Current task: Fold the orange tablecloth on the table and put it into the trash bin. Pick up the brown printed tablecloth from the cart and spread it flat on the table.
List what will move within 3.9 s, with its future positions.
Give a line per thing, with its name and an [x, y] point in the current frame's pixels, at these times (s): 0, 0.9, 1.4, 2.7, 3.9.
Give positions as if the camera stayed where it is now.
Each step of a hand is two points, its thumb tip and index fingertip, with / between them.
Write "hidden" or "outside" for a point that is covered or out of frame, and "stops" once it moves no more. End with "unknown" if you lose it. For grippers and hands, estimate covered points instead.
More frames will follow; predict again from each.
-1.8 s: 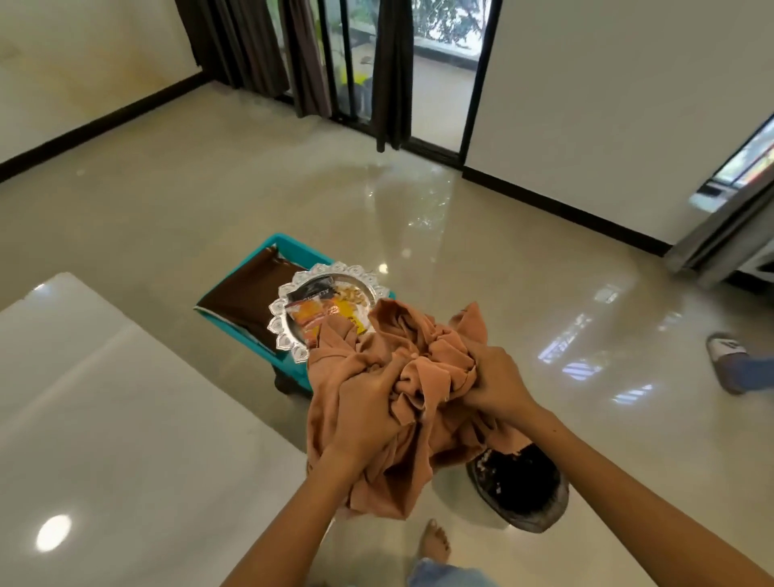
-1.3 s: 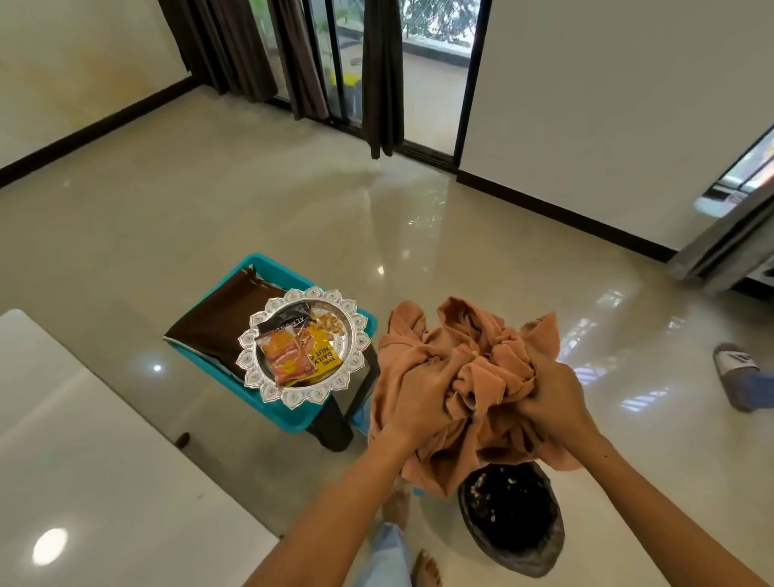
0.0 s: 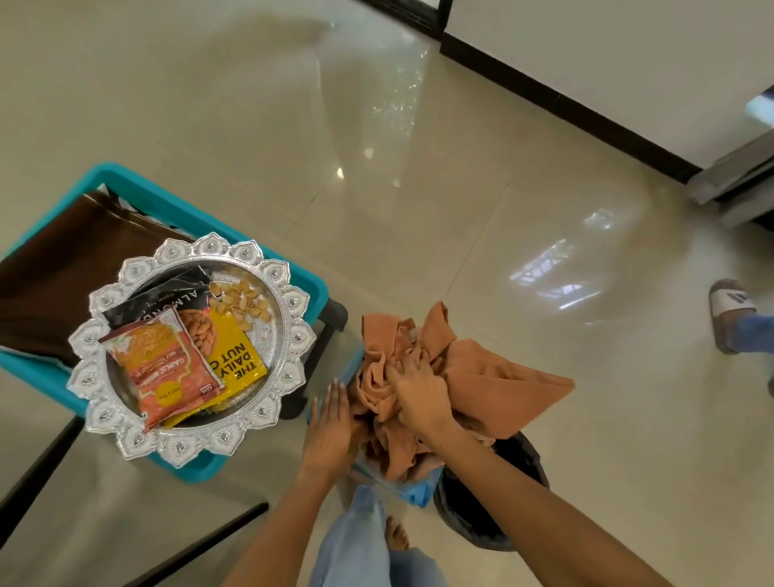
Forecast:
orange tablecloth: [426, 390] [384, 430] [384, 430] hidden hidden
brown and white leaf-print tablecloth: [66, 272] [66, 272] [66, 272] [66, 272] [11, 286]
left hand: [355, 466]/[342, 406] [381, 448]/[379, 410] outside/[114, 574] outside outside
right hand: [410, 427]/[399, 386] [426, 423]/[423, 429] outside/[198, 583] outside outside

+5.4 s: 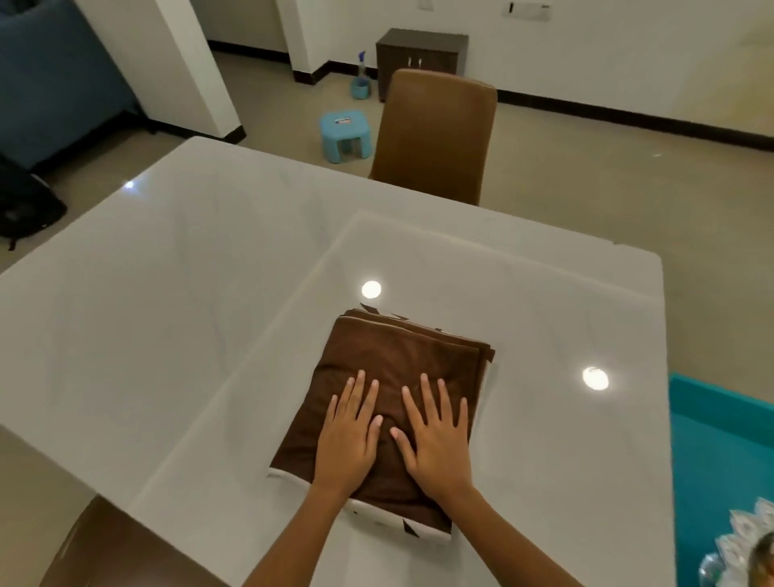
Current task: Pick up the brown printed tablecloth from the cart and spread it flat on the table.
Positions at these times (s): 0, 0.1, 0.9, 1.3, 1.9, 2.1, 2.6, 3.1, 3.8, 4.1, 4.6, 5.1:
brown and white leaf-print tablecloth: [387, 418] [382, 416] [365, 367] [365, 367] [365, 367] [365, 367] [356, 352] [349, 342] [362, 351] [359, 346] [365, 340] [286, 263]
left hand: [377, 410]/[371, 383] [374, 411]/[368, 381] [369, 384]/[363, 353] [359, 357]/[355, 328] [358, 348]/[356, 322] [359, 350]/[356, 325] [392, 477]/[401, 400] [368, 391]/[375, 382] [307, 408]/[315, 371] [306, 387]/[307, 348] [295, 362]/[307, 337] [277, 328]/[305, 298]
right hand: [395, 427]/[408, 390] [390, 426]/[404, 390] [381, 392]/[396, 366] [371, 366]/[388, 339] [370, 359]/[387, 329] [372, 360]/[388, 333] [396, 404]/[398, 382] [365, 414]/[373, 375] [343, 448]/[358, 367] [317, 387]/[318, 355] [378, 313]/[361, 296] [386, 333]/[366, 324]

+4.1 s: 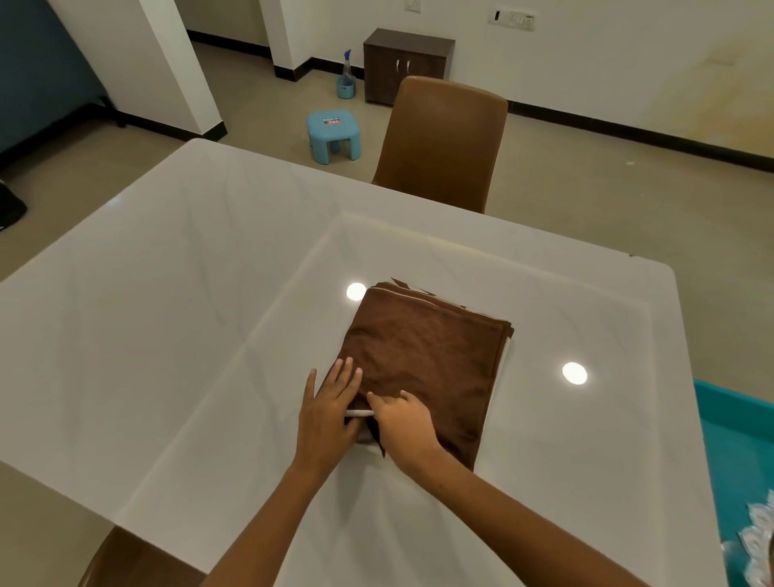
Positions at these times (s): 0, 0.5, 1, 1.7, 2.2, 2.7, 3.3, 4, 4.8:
brown and white leaf-print tablecloth: [417, 369] [423, 362] [364, 292] [382, 388] [383, 375] [383, 375] [385, 370] [383, 380] [384, 377]
left hand: [359, 411]/[356, 370] [339, 384]/[350, 358] [342, 356]/[370, 324] [350, 384]/[328, 357] [404, 364]/[385, 338] [433, 396]/[422, 360] [445, 376]/[428, 333] [404, 427]/[421, 397] [422, 385]/[415, 349]
right hand: [372, 412]/[369, 378] [433, 335]/[416, 318] [468, 362]/[444, 352] [434, 414]/[446, 383] [465, 362]/[477, 346] [478, 357]/[491, 338] [477, 359]/[473, 353] [455, 334]/[468, 301] [450, 350]/[444, 325]

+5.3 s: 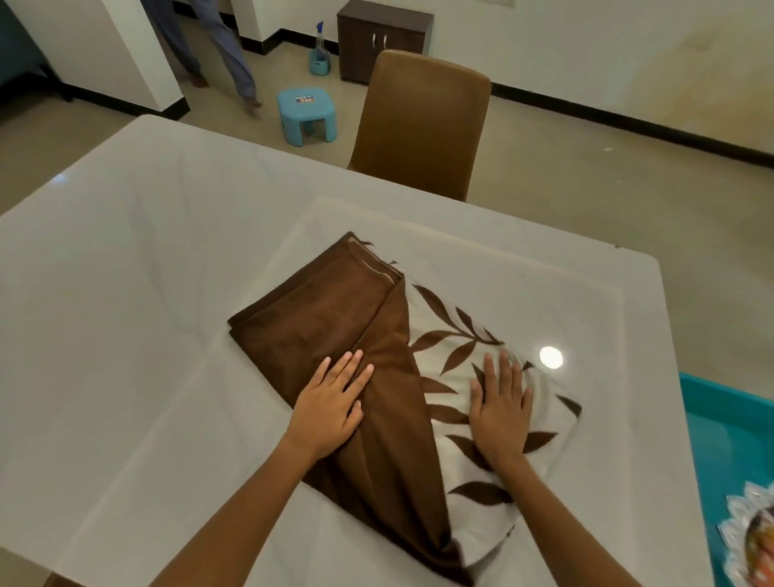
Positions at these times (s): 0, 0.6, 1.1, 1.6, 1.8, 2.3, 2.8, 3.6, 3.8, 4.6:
brown and white leaf-print tablecloth: [405, 393] [413, 388] [400, 387] [372, 364] [365, 359] [372, 361] stops
left hand: [361, 393]/[364, 369] [398, 376]/[374, 341] [324, 354]/[290, 331] [303, 320]/[262, 298] [296, 318]/[257, 296] [251, 393]/[236, 377] [228, 404]/[225, 402] [163, 439]/[155, 422] [152, 431]/[148, 413] [301, 395]/[285, 375]
right hand: [477, 382]/[492, 356] [442, 348]/[446, 321] [494, 378]/[523, 362] [397, 323]/[415, 299] [388, 319]/[407, 294] [359, 403]/[379, 367] [358, 400]/[377, 367] [267, 490]/[273, 433] [243, 488]/[259, 425] [485, 384]/[513, 340]

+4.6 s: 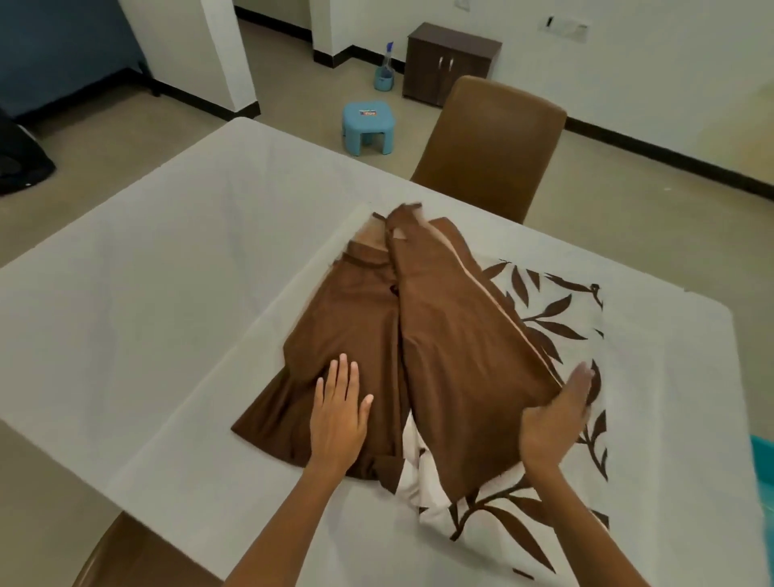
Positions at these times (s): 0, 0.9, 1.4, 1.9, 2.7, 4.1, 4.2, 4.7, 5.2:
brown and white leaf-print tablecloth: [435, 375] [457, 386] [470, 392] [446, 381] [438, 366] [418, 356] [412, 353] [388, 360] [382, 356]
left hand: [367, 393]/[350, 372] [400, 359]/[377, 332] [437, 354]/[425, 323] [421, 329]/[402, 311] [341, 305]/[327, 285] [385, 328]/[373, 301] [335, 316]/[317, 293] [278, 347]/[240, 335] [321, 360]/[301, 328]
right hand: [549, 409]/[583, 370] [538, 381]/[557, 359] [566, 404]/[576, 377] [510, 375]/[523, 351] [561, 399]/[592, 385] [469, 353]/[483, 332] [443, 354]/[456, 329] [419, 369]/[430, 338] [394, 370]/[412, 340]

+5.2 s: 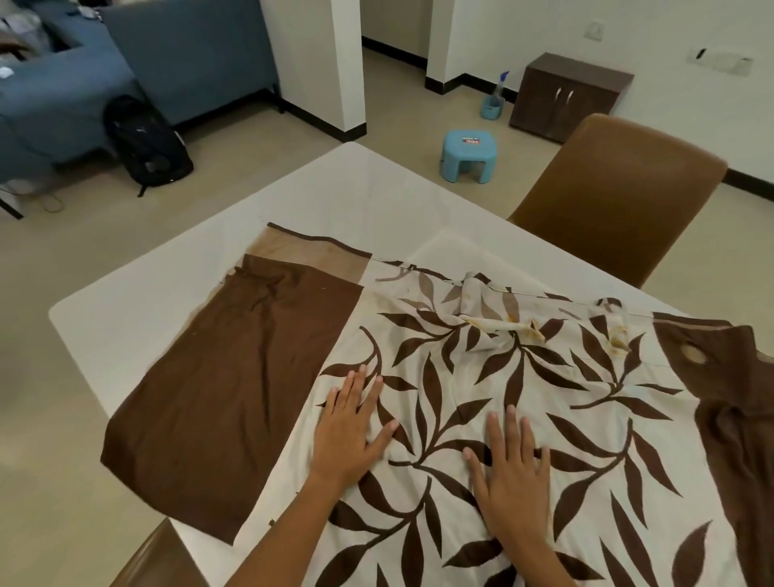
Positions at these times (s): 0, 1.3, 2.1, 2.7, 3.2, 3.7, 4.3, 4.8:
brown and white leaf-print tablecloth: [460, 430] [469, 436] [445, 415] [446, 425] [445, 409] [440, 398] [462, 416] [469, 442]
left hand: [392, 418]/[376, 375] [391, 407]/[371, 366] [381, 400]/[363, 359] [436, 370]/[430, 341] [454, 376]/[443, 347] [451, 380]/[442, 346] [433, 389]/[460, 371] [487, 369]/[483, 368]
right hand: [471, 450]/[496, 415] [477, 433]/[499, 400] [452, 390]/[452, 397] [453, 390]/[460, 385] [476, 307]/[485, 284] [471, 287]/[468, 272] [487, 433]/[491, 426] [497, 384]/[512, 363]

